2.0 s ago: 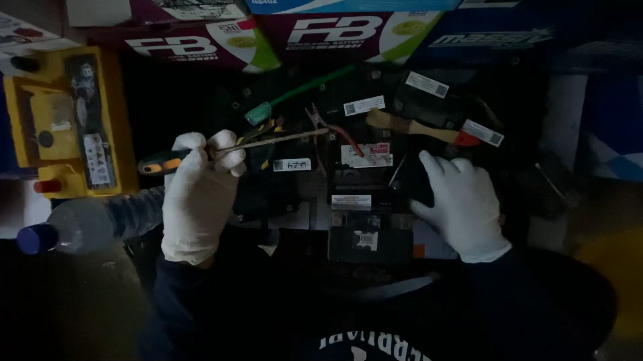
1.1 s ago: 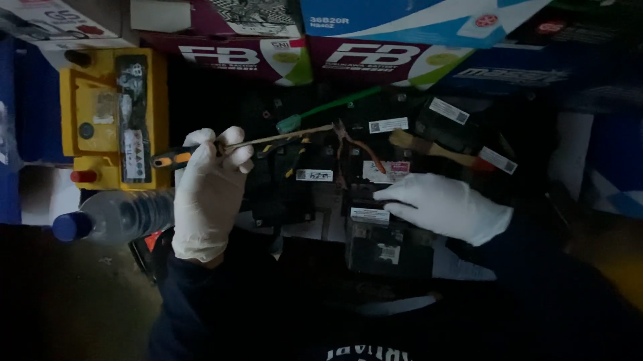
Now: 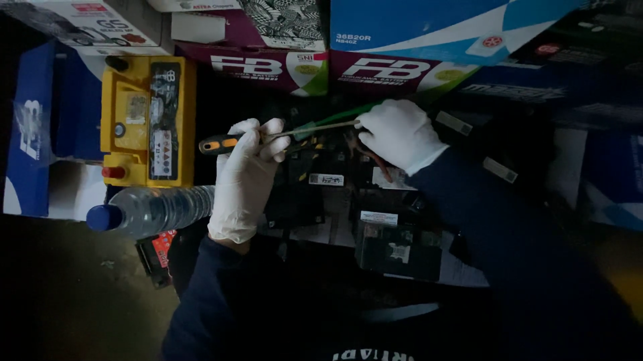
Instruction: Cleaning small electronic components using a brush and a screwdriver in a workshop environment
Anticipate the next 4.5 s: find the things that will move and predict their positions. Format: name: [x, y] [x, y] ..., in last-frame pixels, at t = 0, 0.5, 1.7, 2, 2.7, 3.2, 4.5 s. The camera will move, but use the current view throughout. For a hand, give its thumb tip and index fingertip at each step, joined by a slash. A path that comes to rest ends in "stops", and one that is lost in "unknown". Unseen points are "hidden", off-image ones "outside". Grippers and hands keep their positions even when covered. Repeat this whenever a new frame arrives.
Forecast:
screwdriver with black and orange handle: [273, 135] [277, 134] [293, 129] [295, 108] [306, 112] [305, 113] [302, 108]
left hand: [255, 134]/[257, 128] [258, 131]/[258, 125] [275, 123]/[279, 118] [281, 103]/[283, 95] [289, 106]/[291, 100] [286, 107]/[288, 100] [285, 101]/[287, 93]
right hand: [355, 131]/[360, 127] [349, 132]/[355, 129] [360, 129]/[351, 123] [357, 128]/[356, 125] [348, 122]/[355, 129] [355, 134]/[353, 135] [433, 124]/[429, 124]

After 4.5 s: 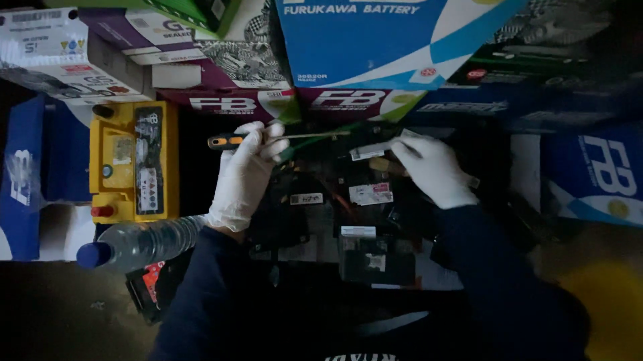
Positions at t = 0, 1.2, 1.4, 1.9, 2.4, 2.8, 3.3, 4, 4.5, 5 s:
screwdriver with black and orange handle: [276, 138] [272, 212] [270, 236] [264, 217] [276, 223] [271, 228] [264, 233] [261, 240] stops
left hand: [260, 134]/[261, 127] [265, 202]/[267, 192] [258, 230]/[261, 219] [247, 206]/[257, 197] [251, 212]/[264, 203] [263, 212]/[273, 212] [264, 226]/[267, 209] [254, 233]/[261, 218] stops
right hand: [397, 143]/[395, 143] [406, 242]/[395, 210] [367, 305]/[367, 227] [363, 282]/[364, 226] [363, 277]/[364, 223] [358, 281]/[358, 222] [354, 279]/[354, 222] [353, 280]/[352, 222] stops

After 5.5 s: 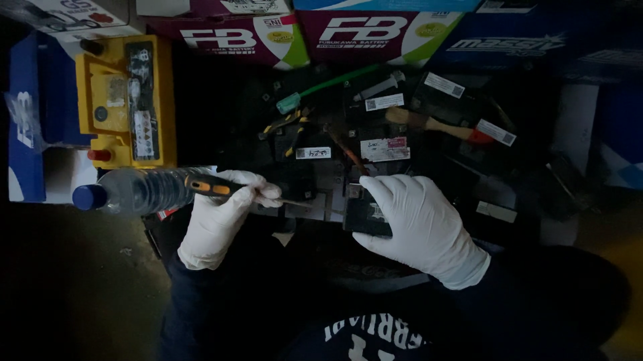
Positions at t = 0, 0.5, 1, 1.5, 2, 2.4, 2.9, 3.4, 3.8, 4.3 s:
screwdriver with black and orange handle: [261, 197] [268, 197] [279, 193] [290, 189] [282, 173] [279, 170] [281, 160] [279, 149] [285, 92] [377, 109]
wooden paintbrush with red tip: [438, 125] [438, 125] [438, 125] [438, 125] [438, 125] [438, 125] [438, 125] [438, 125] [438, 125] [457, 134]
flat black battery cover: [382, 217] [382, 217] [381, 220] [410, 206] [515, 148] [593, 137] [532, 106] [546, 98] hidden hidden
left hand: [260, 186]/[267, 183] [262, 189]/[273, 185] [272, 185]/[285, 184] [274, 179]/[286, 178] [263, 163]/[276, 162] [261, 159]/[271, 158] [260, 153]/[275, 147] [262, 142]/[281, 134] [306, 109]/[291, 91] [383, 121]/[382, 107]
right hand: [354, 241]/[358, 176] [352, 240]/[356, 187] [348, 237]/[353, 197] [395, 218]/[392, 171] [522, 125]/[509, 101] [617, 124]/[632, 86] [537, 90]/[538, 63] [544, 87]/[556, 60] [489, 119]/[492, 95] [457, 136]/[467, 119]

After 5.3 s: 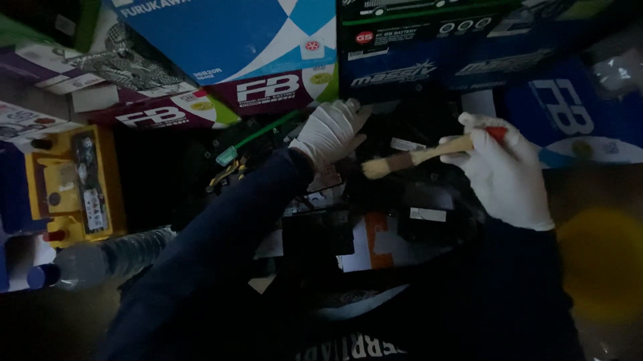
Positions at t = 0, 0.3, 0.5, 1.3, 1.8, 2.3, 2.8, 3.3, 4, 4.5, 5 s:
screwdriver with black and orange handle: [377, 106] [362, 113] stops
wooden paintbrush with red tip: [434, 152] [439, 144] [437, 150] [390, 237] [356, 252] [310, 268] [385, 260] [401, 254] [397, 244] [337, 250] [325, 251]
left hand: [364, 137]/[368, 105] [354, 143]/[362, 110] [303, 170]/[289, 111] [308, 262]/[307, 206] [307, 262]/[306, 206] [308, 261]/[307, 206] [305, 263]/[307, 209] [313, 266]/[308, 204] stops
right hand: [480, 131]/[465, 123] [493, 120]/[479, 118] [463, 134]/[454, 115] [396, 224]/[389, 222] [364, 249]/[358, 241] [309, 268]/[301, 257] [396, 259]/[383, 250] [415, 242]/[410, 243] [408, 235]/[402, 238] [337, 245]/[332, 243] [321, 242]/[319, 243]

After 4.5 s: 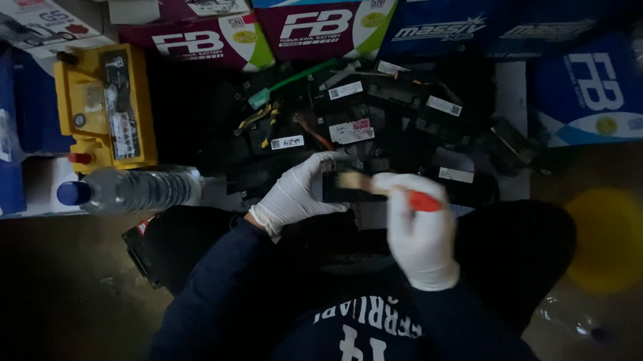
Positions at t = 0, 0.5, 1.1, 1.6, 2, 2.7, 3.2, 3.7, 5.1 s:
wooden paintbrush with red tip: [390, 191] [380, 189] [393, 186] [404, 158] [396, 144] [410, 141] [389, 140] [381, 130] [402, 134]
left hand: [350, 211]/[346, 153] [349, 210]/[344, 154] [346, 209]/[344, 154] [350, 215]/[347, 157] [350, 212]/[345, 152] [351, 210]/[346, 153] [349, 211]/[342, 152] [363, 220]/[300, 178] [355, 214]/[334, 132]
right hand: [392, 184]/[386, 183] [378, 179]/[376, 180] [385, 181]/[383, 179] [405, 143]/[406, 142] [382, 134]/[389, 128] [400, 130]/[408, 123] [384, 132]/[387, 121] [382, 130]/[382, 120] [424, 114]/[414, 116]

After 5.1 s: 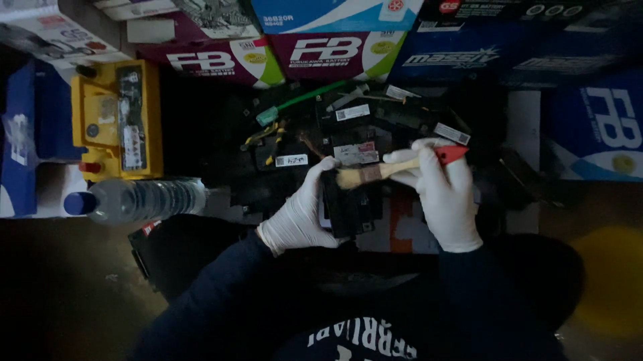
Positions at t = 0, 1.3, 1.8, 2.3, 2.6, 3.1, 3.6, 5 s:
wooden paintbrush with red tip: [402, 166] [438, 213] [369, 261] [342, 236] [354, 247] [353, 263] [356, 271] [394, 243]
left hand: [351, 241]/[334, 158] [354, 245]/[321, 155] [353, 235]/[326, 159] stops
right hand: [425, 148]/[415, 148] [432, 208]/[430, 208] [450, 280]/[453, 260] [349, 263]/[333, 251] [361, 266]/[345, 256] [345, 295]/[330, 272] [356, 288]/[348, 288] [391, 255]/[383, 239]

